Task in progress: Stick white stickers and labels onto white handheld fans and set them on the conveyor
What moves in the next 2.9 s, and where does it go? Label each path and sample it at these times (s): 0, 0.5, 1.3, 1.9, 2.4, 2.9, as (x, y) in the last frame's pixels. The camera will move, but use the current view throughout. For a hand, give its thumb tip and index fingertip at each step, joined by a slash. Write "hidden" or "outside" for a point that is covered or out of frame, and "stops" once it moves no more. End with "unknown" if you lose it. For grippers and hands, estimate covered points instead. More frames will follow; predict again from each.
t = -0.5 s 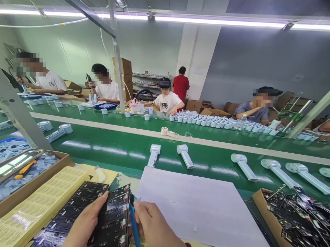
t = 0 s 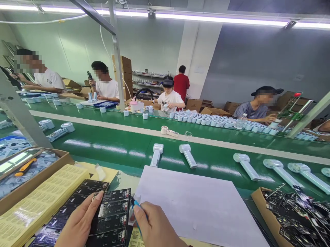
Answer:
blue-handled cutters: (136, 209) (133, 217) (135, 217) (136, 220) (133, 222) (129, 224)
right hand: (134, 202)/(141, 224) (128, 199)/(136, 225) (131, 212)/(137, 233) (126, 199)/(135, 223) (126, 205)/(130, 234) (130, 203)/(130, 230)

